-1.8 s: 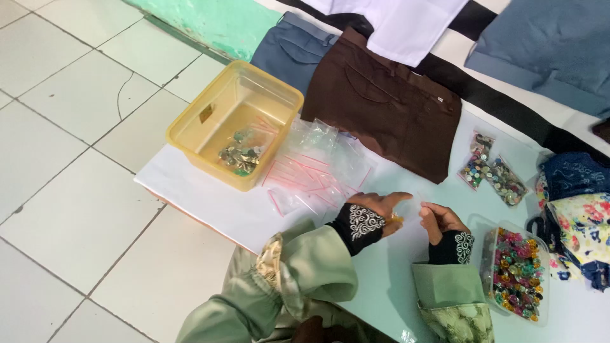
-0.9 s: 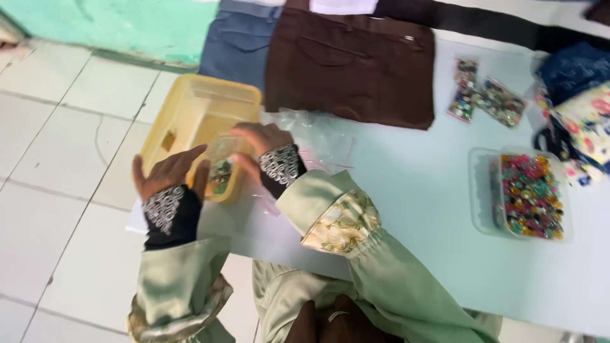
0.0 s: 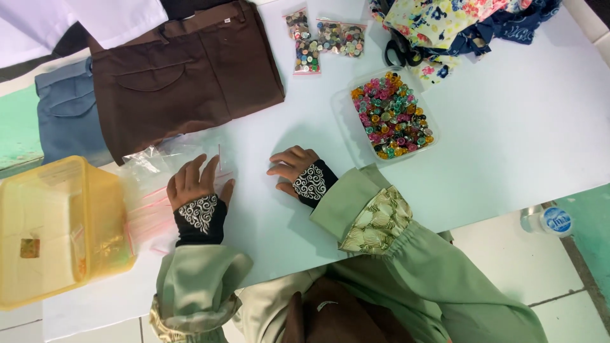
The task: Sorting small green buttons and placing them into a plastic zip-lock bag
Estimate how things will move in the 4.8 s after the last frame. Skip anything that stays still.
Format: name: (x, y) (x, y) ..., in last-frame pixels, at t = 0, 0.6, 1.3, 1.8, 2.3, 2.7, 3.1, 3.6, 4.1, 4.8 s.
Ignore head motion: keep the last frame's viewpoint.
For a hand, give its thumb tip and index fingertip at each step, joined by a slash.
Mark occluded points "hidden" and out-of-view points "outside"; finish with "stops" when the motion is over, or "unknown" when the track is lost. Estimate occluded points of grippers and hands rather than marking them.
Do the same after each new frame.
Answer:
left hand: (232, 182)/(214, 158) (196, 162)/(192, 157) (352, 125)/(354, 104) (379, 115)/(377, 108) (370, 111)/(378, 104) (384, 140)/(389, 133) (367, 140)/(367, 137) (373, 135)/(368, 133) (365, 129)/(362, 117) (270, 137)/(276, 126)
right hand: (279, 184)/(273, 172) (280, 180)/(273, 170) (382, 94)/(382, 95) (383, 120)/(382, 113) (375, 114)/(376, 109) (396, 112)/(394, 108) (378, 124)/(385, 117) (378, 133)/(399, 128) (378, 128)/(387, 111) (288, 147)/(282, 138)

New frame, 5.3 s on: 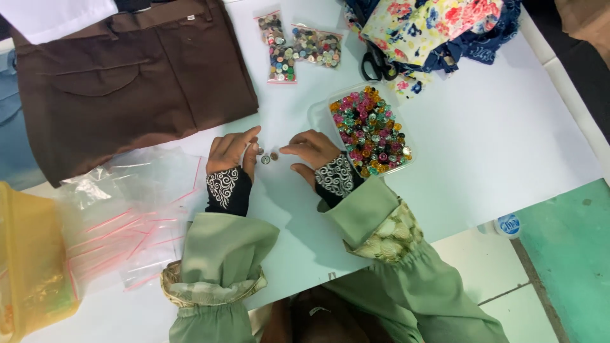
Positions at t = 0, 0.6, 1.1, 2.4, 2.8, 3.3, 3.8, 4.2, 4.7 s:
left hand: (252, 142)/(258, 127) (372, 139)/(370, 128) (390, 137)/(366, 143) (407, 133)/(381, 119) (375, 136)/(372, 122) (384, 145)/(383, 125) (360, 137)/(349, 139) (355, 155)/(354, 146) (251, 156)/(249, 150)
right hand: (291, 161)/(281, 149) (364, 143)/(370, 132) (366, 138)/(368, 132) (382, 132)/(384, 123) (360, 125)/(355, 130) (376, 139)/(378, 135) (371, 155)/(381, 153) (370, 152)/(376, 147) (304, 159)/(305, 156)

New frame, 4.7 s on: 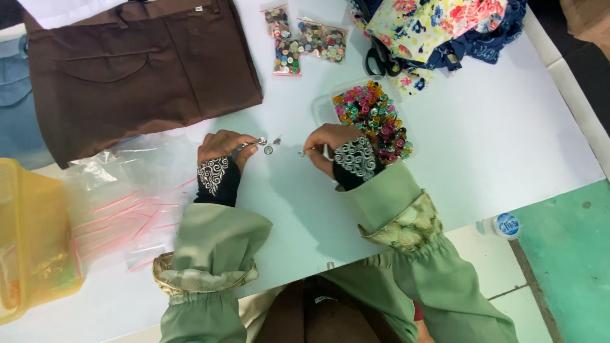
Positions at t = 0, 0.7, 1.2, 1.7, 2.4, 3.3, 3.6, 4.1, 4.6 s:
left hand: (254, 145)/(252, 139) (245, 140)/(250, 131) (285, 142)/(280, 121) (368, 122)/(366, 111) (384, 126)/(383, 113) (376, 107)/(378, 101) (361, 94)/(365, 92) (363, 105)/(367, 95) (366, 122)/(366, 110)
right hand: (306, 149)/(306, 146) (277, 143)/(266, 135) (329, 125)/(320, 114) (374, 124)/(371, 116) (404, 132)/(404, 127) (390, 135)/(383, 132) (405, 125)/(400, 121) (381, 118)/(381, 119) (374, 122)/(376, 125)

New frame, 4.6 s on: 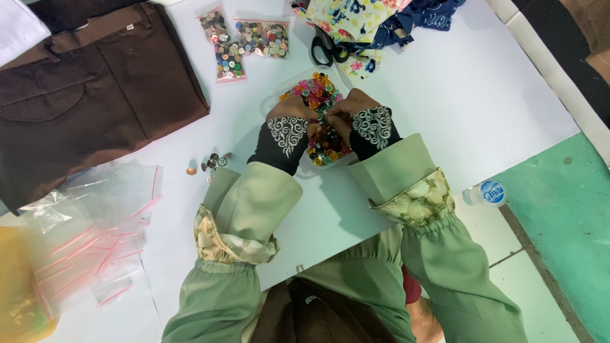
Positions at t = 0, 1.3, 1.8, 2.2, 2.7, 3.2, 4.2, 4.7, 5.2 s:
left hand: (321, 116)/(320, 104) (331, 128)/(329, 112) (332, 135)/(322, 126) (334, 117)/(317, 117) (331, 106)/(320, 111) (336, 113)/(323, 114) (194, 163)/(190, 156) (200, 178)/(196, 168) (178, 167)/(181, 159)
right hand: (327, 116)/(329, 118) (340, 106)/(341, 107) (343, 107)/(343, 108) (343, 111)/(344, 110) (342, 104)/(341, 103) (336, 102)/(335, 104) (227, 174)/(228, 170) (227, 174)/(226, 167) (233, 150)/(226, 151)

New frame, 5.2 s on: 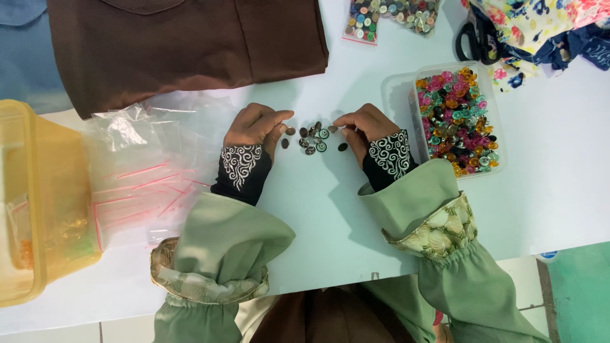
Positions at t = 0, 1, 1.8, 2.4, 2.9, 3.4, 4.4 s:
small dark green button: hidden hidden hidden hidden (341, 127) (340, 114) (340, 114)
right hand: (346, 124)/(339, 121) (342, 122)/(337, 123) (324, 123)/(315, 114) (324, 122)/(328, 125) (342, 119)/(344, 115) (330, 125)/(325, 118) (321, 135)/(324, 136)

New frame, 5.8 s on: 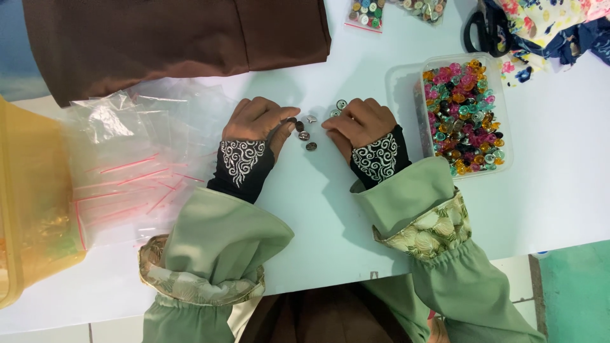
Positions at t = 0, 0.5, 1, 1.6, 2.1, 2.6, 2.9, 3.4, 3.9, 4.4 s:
small dark green button: (311, 146) (311, 146) (311, 146) (311, 146) (318, 150) (324, 147) stops
small dark green button: (341, 105) (341, 105) (341, 105) (341, 105) (341, 105) (343, 103) (346, 107) (351, 113) (356, 119) (352, 122)
left hand: (288, 119)/(294, 112) (295, 127)/(296, 123) (298, 125)/(299, 131) (292, 123)/(296, 121) (307, 137)/(300, 146) (298, 122)/(303, 108) (294, 136)/(302, 117) (285, 127)/(297, 125) (298, 138)/(306, 134) (285, 119)/(293, 114)
right hand: (332, 126)/(328, 123) (316, 126)/(318, 125) (318, 121)/(322, 120) (312, 131)/(313, 132) (317, 141)/(329, 145) (353, 103)/(354, 99) (346, 110)/(336, 97) (350, 124)/(345, 114) (349, 123)/(344, 106) (351, 121)/(342, 111)

